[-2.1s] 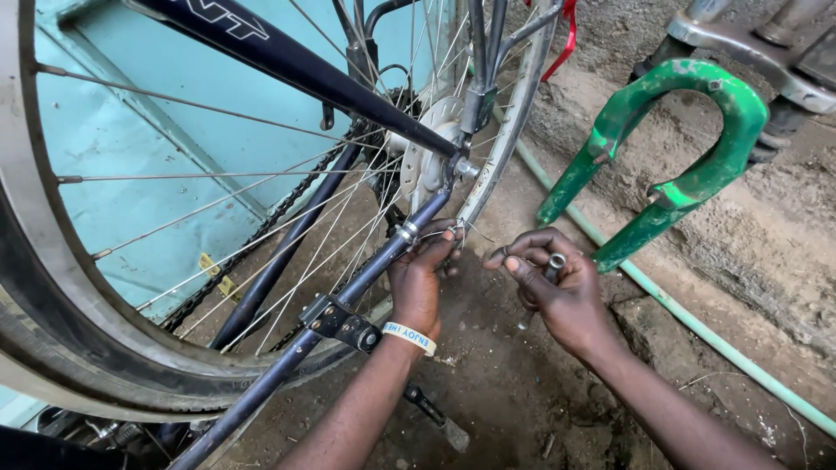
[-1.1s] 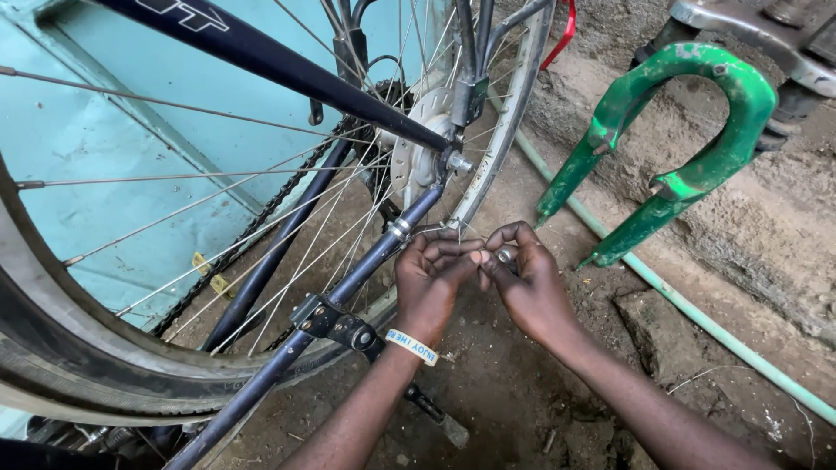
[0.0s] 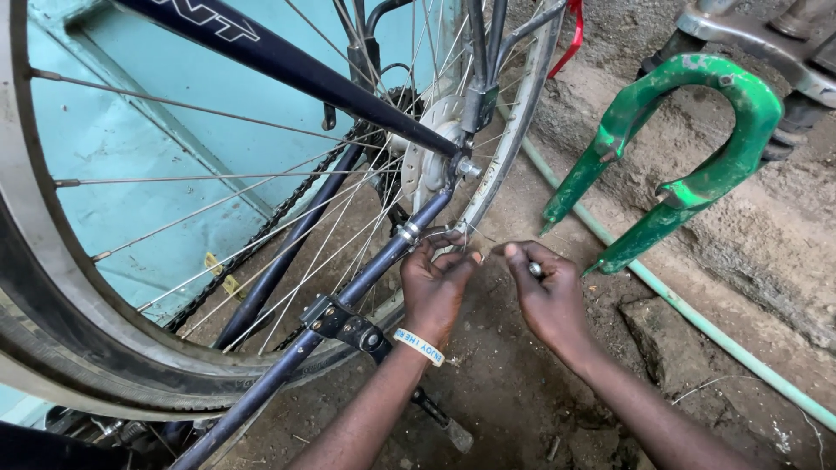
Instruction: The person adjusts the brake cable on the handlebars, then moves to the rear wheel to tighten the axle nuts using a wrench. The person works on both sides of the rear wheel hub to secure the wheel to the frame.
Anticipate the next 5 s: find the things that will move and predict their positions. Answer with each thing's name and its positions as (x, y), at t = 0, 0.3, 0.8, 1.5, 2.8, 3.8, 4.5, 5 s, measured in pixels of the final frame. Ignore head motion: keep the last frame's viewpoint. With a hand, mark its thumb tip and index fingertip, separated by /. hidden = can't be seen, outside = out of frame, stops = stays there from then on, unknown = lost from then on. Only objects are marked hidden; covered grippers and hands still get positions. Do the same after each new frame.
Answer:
silver ring wrench: (536, 270) (527, 267) (532, 246) (483, 227) (471, 240) (468, 210) (473, 203) (475, 198)
thin steel brake cable: (464, 231) (464, 232) (446, 229) (445, 226) (455, 226) (452, 207) stops
left hand: (481, 261)/(462, 237) (486, 265)/(467, 237) (453, 259)/(444, 243) (449, 244)/(446, 239) (441, 229)/(433, 237) (437, 234)/(436, 234) (443, 233)/(436, 230) (448, 230)/(443, 226)
right hand: (498, 257)/(491, 255) (494, 258)/(491, 247) (513, 219)/(508, 214) (469, 240)/(461, 224) (458, 203)/(454, 205) (459, 194)/(448, 203) (462, 190)/(456, 200) (468, 191)/(456, 193)

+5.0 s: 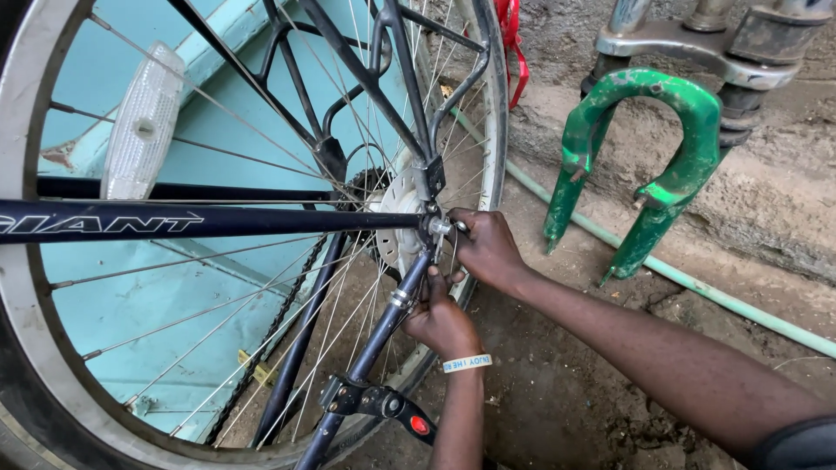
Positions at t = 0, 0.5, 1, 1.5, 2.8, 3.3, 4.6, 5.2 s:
silver ring wrench: (456, 244) (467, 250) (470, 257) (472, 245) (476, 243) (484, 248) (492, 244) (484, 249)
thin steel brake cable: (439, 251) (441, 249) (441, 246) (445, 246) (448, 241) (449, 244) (471, 232) (465, 267)
left hand: (440, 278)/(434, 276) (436, 280)/(433, 280) (436, 272)/(439, 269) (440, 271)/(438, 267) (451, 269)/(445, 264) (449, 265)/(444, 262) (446, 263)/(442, 255) (445, 261)/(431, 265)
right hand: (448, 239)/(438, 244) (452, 233)/(447, 237) (463, 242)/(457, 247) (451, 236)/(447, 236) (456, 230)/(450, 231) (458, 234)/(454, 239) (521, 183)/(506, 197) (474, 263)/(462, 261)

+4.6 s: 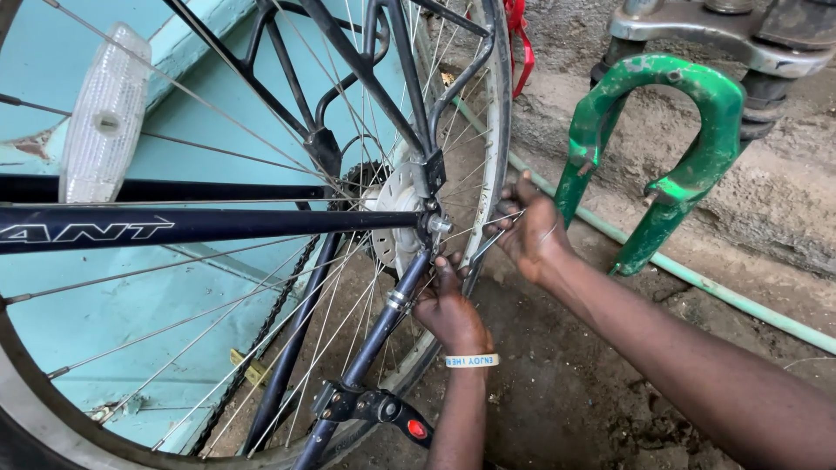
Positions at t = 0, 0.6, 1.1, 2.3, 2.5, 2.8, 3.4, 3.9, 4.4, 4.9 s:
silver ring wrench: (491, 242) (483, 247) (523, 234) (531, 292) (539, 269) (529, 297) (535, 314) (529, 313) (520, 295) (526, 236)
thin steel brake cable: (470, 230) (463, 267) (452, 251) (441, 251) (441, 249) (443, 247) (442, 251) (445, 249) (442, 255) (446, 248)
left hand: (444, 262)/(440, 253) (442, 261)/(427, 264) (442, 260)/(428, 263) (456, 265)/(435, 268) (452, 269)/(434, 270) (452, 284)/(438, 284) (452, 268)/(435, 266) (454, 280)/(444, 276) (447, 268)/(436, 264) (450, 271)/(439, 270)
right hand: (522, 178)/(506, 193) (473, 262)/(460, 260) (490, 229)/(477, 227) (484, 288)/(476, 279) (499, 268)/(484, 250) (491, 293)/(475, 274) (484, 310)/(472, 294) (481, 315)/(477, 304) (478, 283)/(470, 271) (486, 231)/(467, 213)

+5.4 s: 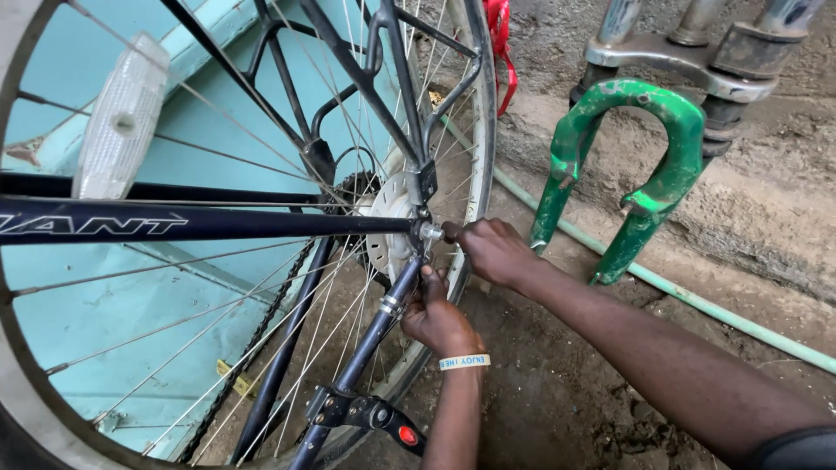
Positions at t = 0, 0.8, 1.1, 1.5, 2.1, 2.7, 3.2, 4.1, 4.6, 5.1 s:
silver ring wrench: (509, 247) (516, 254) (522, 253) (512, 290) (511, 296) (518, 252) (539, 326) (476, 245) (469, 250) (530, 251)
thin steel brake cable: (434, 255) (437, 256) (436, 255) (432, 255) (434, 254) (430, 254) (434, 261) (442, 260) (438, 265) (452, 275)
left hand: (431, 269)/(428, 274) (433, 269)/(430, 265) (438, 271)/(435, 267) (441, 280)/(437, 273) (443, 283)/(431, 276) (433, 276)/(433, 269) (435, 285)/(439, 280) (434, 270)/(440, 265) stops
right hand: (470, 246)/(462, 245) (486, 253)/(461, 234) (496, 254)/(471, 236) (462, 289)/(459, 291) (482, 292)/(466, 273) (485, 249)/(477, 235) (498, 294)/(504, 291) (445, 257)/(437, 239) (437, 261)/(435, 245) (509, 261)/(501, 251)

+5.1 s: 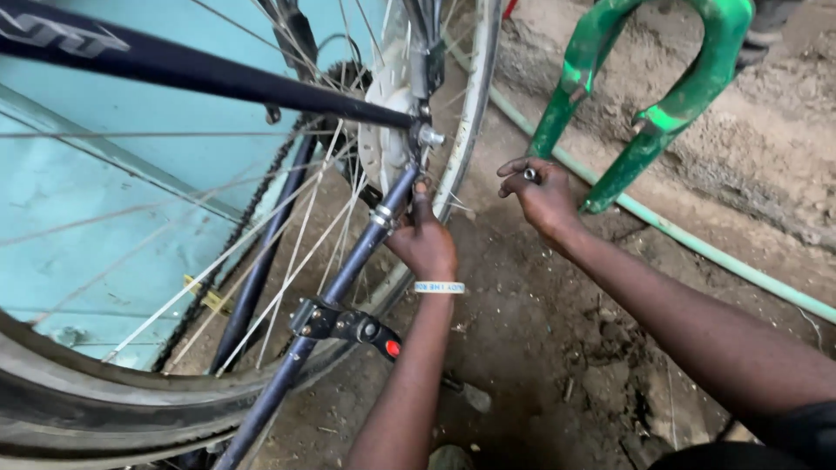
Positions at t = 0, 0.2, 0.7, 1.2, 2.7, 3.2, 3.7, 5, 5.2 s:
silver ring wrench: (530, 175) (549, 189) (482, 311) (487, 329) (477, 176) (484, 230) (501, 189) (474, 174) (470, 185)
left hand: (422, 191)/(415, 188) (421, 197)/(417, 192) (426, 200)/(413, 192) (426, 211)/(422, 207) (428, 207)/(422, 205) (424, 194)/(422, 192) (423, 190)/(421, 192) (428, 195)/(425, 199) (429, 196)/(425, 201)
right hand: (507, 185)/(500, 175) (522, 196)/(516, 189) (480, 329)/(469, 317) (430, 360)/(434, 349) (418, 179)/(427, 168) (500, 188)/(491, 178) (504, 141)/(494, 139) (431, 185)/(434, 167) (422, 186)/(426, 168)

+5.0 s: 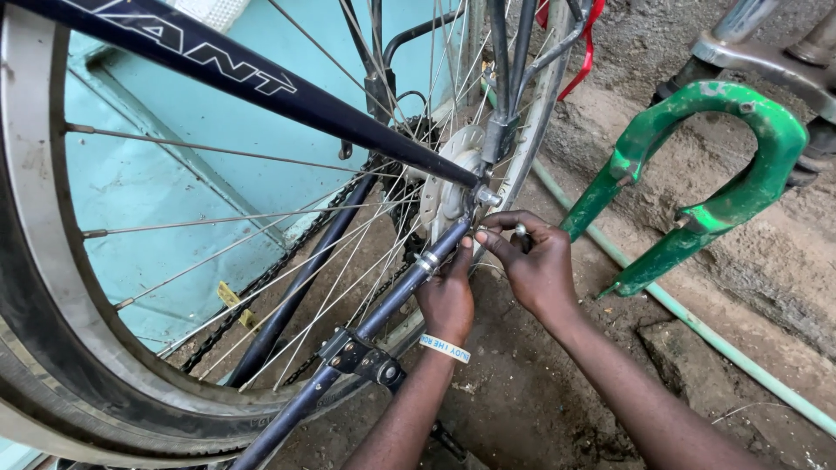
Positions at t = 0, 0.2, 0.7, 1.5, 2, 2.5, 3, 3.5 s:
silver ring wrench: (520, 234) (515, 244) (511, 238) (509, 240) (493, 248) (502, 245) (508, 277) (498, 244)
left hand: (471, 245)/(465, 248) (472, 247)/(465, 250) (471, 247)/(462, 248) (470, 251)/(466, 257) (466, 261)/(462, 260) (470, 256)/(467, 253) (471, 259)/(468, 256) (467, 251)/(467, 269)
right hand: (476, 236)/(482, 221) (469, 236)/(476, 220) (470, 235)/(478, 223) (488, 234)/(484, 232) (482, 249)/(481, 238) (482, 241)/(480, 242) (481, 235)/(479, 252) (476, 238)/(478, 252)

